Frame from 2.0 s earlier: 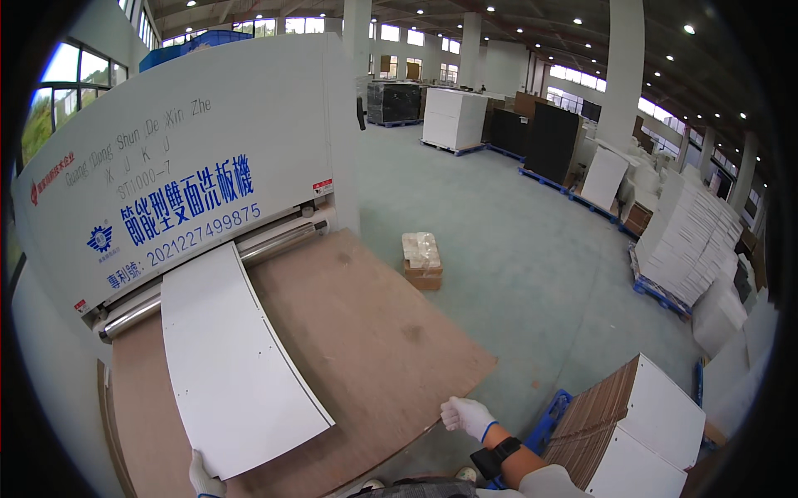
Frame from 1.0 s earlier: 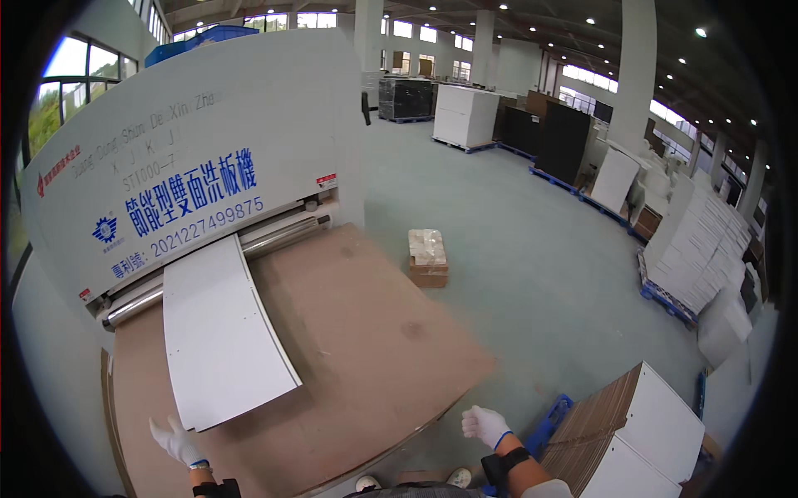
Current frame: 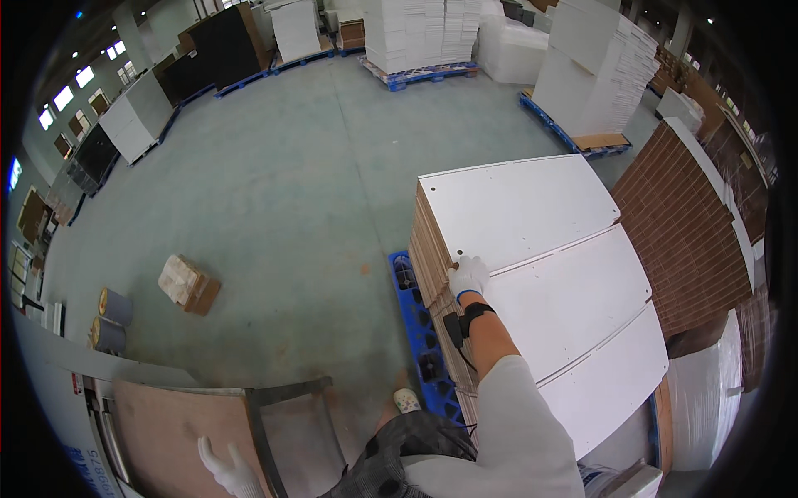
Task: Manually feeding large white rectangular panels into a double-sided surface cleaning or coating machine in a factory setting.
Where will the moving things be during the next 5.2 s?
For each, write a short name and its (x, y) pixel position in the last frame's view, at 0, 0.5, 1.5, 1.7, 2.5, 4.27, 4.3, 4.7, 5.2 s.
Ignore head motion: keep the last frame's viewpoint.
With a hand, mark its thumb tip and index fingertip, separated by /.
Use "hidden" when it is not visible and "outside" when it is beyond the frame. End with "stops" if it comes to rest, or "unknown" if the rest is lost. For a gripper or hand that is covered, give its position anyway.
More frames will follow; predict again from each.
white rectangular panel: (520, 210) (522, 212) (512, 247) (484, 261) (467, 296) outside outside outside outside
left hand: (226, 451)/(201, 440) (229, 446)/(202, 439) (377, 379)/(365, 353) (402, 376)/(402, 353) (412, 350)/(401, 351) outside outside outside outside
right hand: (451, 269)/(461, 267) (451, 268)/(460, 265) (477, 311)/(470, 308) (445, 335)/(437, 329) (407, 294)/(391, 298) outside/(213, 493) outside/(213, 494) (195, 496)/(208, 493) (226, 457)/(236, 466)

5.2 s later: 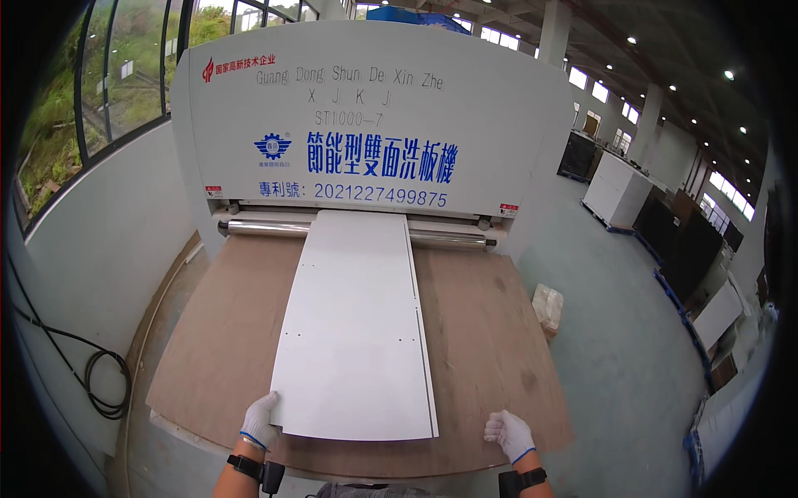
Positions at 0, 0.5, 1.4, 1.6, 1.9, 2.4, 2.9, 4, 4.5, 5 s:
white rectangular panel: (354, 319) (350, 310) (361, 224) stops
left hand: (274, 392)/(285, 391) (267, 368)/(278, 369) (374, 345)/(365, 329) (449, 349)/(443, 323) (535, 382)/(556, 361) (573, 398)/(595, 380) (587, 434)/(610, 418) outside outside outside/(599, 480)
right hand: (504, 410)/(495, 419) (525, 439)/(521, 450) outside outside outside outside outside outside outside outside/(630, 493)

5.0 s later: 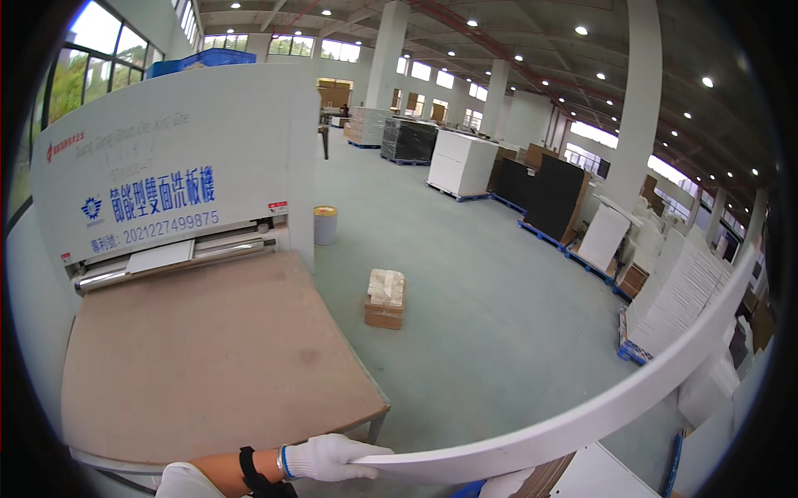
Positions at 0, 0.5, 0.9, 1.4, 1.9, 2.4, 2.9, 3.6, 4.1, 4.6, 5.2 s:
white rectangular panel: (611, 408) (274, 278) (178, 335) (153, 348) (156, 335) (156, 320) (165, 316) (157, 293) (157, 293) hidden hidden
white rectangular panel: (601, 477) (601, 477) (601, 477) (601, 477) (601, 477) (601, 477) (601, 477) (601, 477) (601, 477) outside outside
left hand: (376, 475)/(393, 452) (206, 434)/(209, 434) (160, 446)/(165, 450) (141, 446)/(148, 451) (124, 423)/(128, 420) (118, 394)/(125, 399) (117, 376)/(120, 385) (243, 384)/(234, 358) (332, 433)/(337, 412) (324, 428)/(333, 410) (334, 428)/(340, 411)
right hand: (523, 458)/(523, 448) (392, 372)/(380, 366) (279, 370)/(279, 387) (220, 363)/(233, 383) (221, 366)/(225, 373) (285, 405)/(281, 412) (326, 418)/(322, 426) (412, 449)/(402, 457) (468, 495)/outside outside outside

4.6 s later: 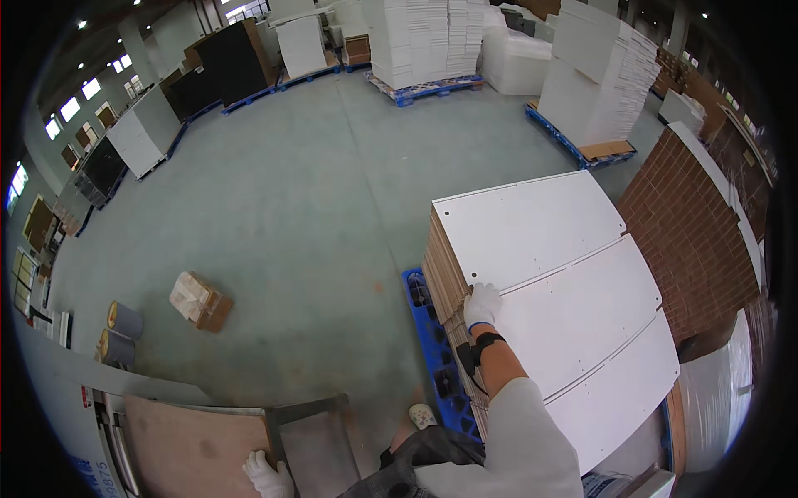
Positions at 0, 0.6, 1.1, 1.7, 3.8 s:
white rectangular panel: (530, 230) (530, 245) (509, 272) (510, 272) hidden
left hand: (282, 467)/(263, 455) (279, 465)/(261, 454) (364, 404)/(353, 387) (443, 369)/(444, 350) outside
right hand: (468, 298)/(477, 294) (458, 301)/(469, 300) (472, 356)/(466, 365) (467, 341)/(462, 340) (181, 462)/(184, 460)

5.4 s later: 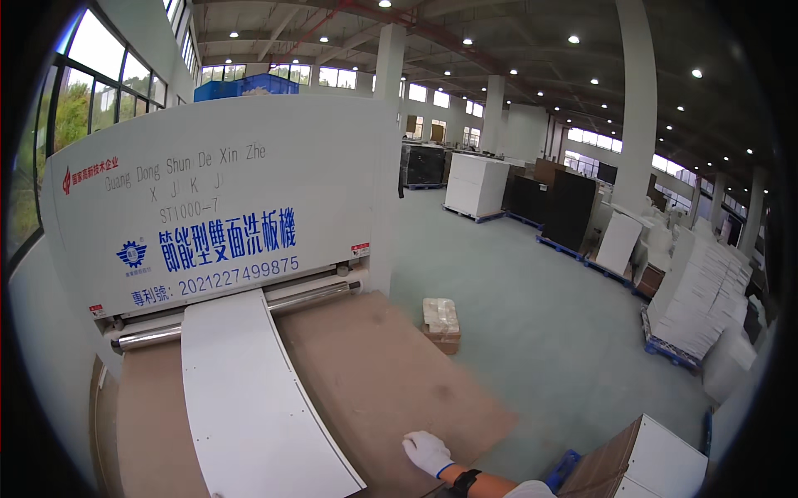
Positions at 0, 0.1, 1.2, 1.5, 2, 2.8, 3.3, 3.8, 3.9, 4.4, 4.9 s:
white rectangular panel: (253, 392) (248, 388) (250, 406) (247, 398) (246, 399) (246, 401) (241, 393) (241, 329) stops
left hand: outside/(225, 497) (214, 497)/(225, 495) (212, 495)/(222, 492) (210, 481)/(220, 480) (205, 481)/(215, 479) (205, 484)/(212, 482) (204, 479)/(212, 480) (196, 494)/(216, 495) stops
right hand: (402, 442)/(404, 440) (413, 454)/(416, 449) (421, 461)/(424, 452) (421, 461)/(423, 452) (420, 461)/(423, 453) (355, 484)/(359, 476) (346, 469)/(355, 465) (360, 475)/(361, 472) (355, 476)/(356, 473) stops

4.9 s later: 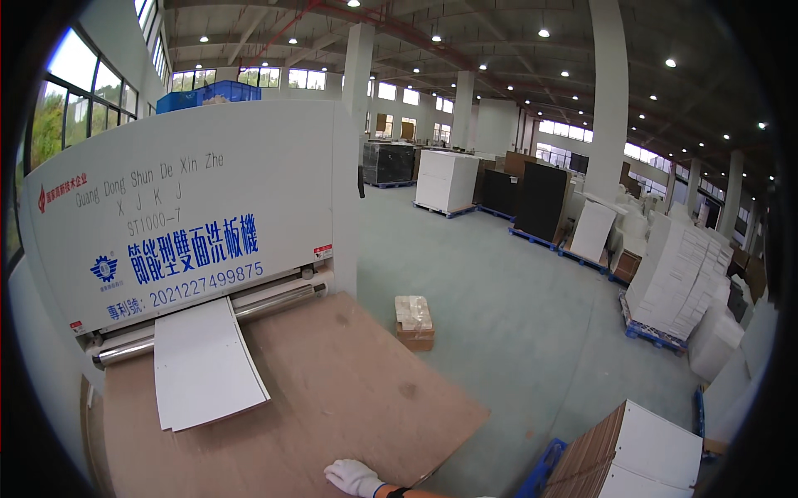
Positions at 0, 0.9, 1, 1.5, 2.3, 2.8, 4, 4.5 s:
left hand: outside outside outside outside (315, 450)/(317, 447) (401, 447)/(401, 445) (331, 483)/(335, 481) outside
right hand: (328, 477)/(329, 473) (330, 477)/(330, 473) (329, 477)/(329, 473) (331, 474)/(330, 471) outside outside outside unknown

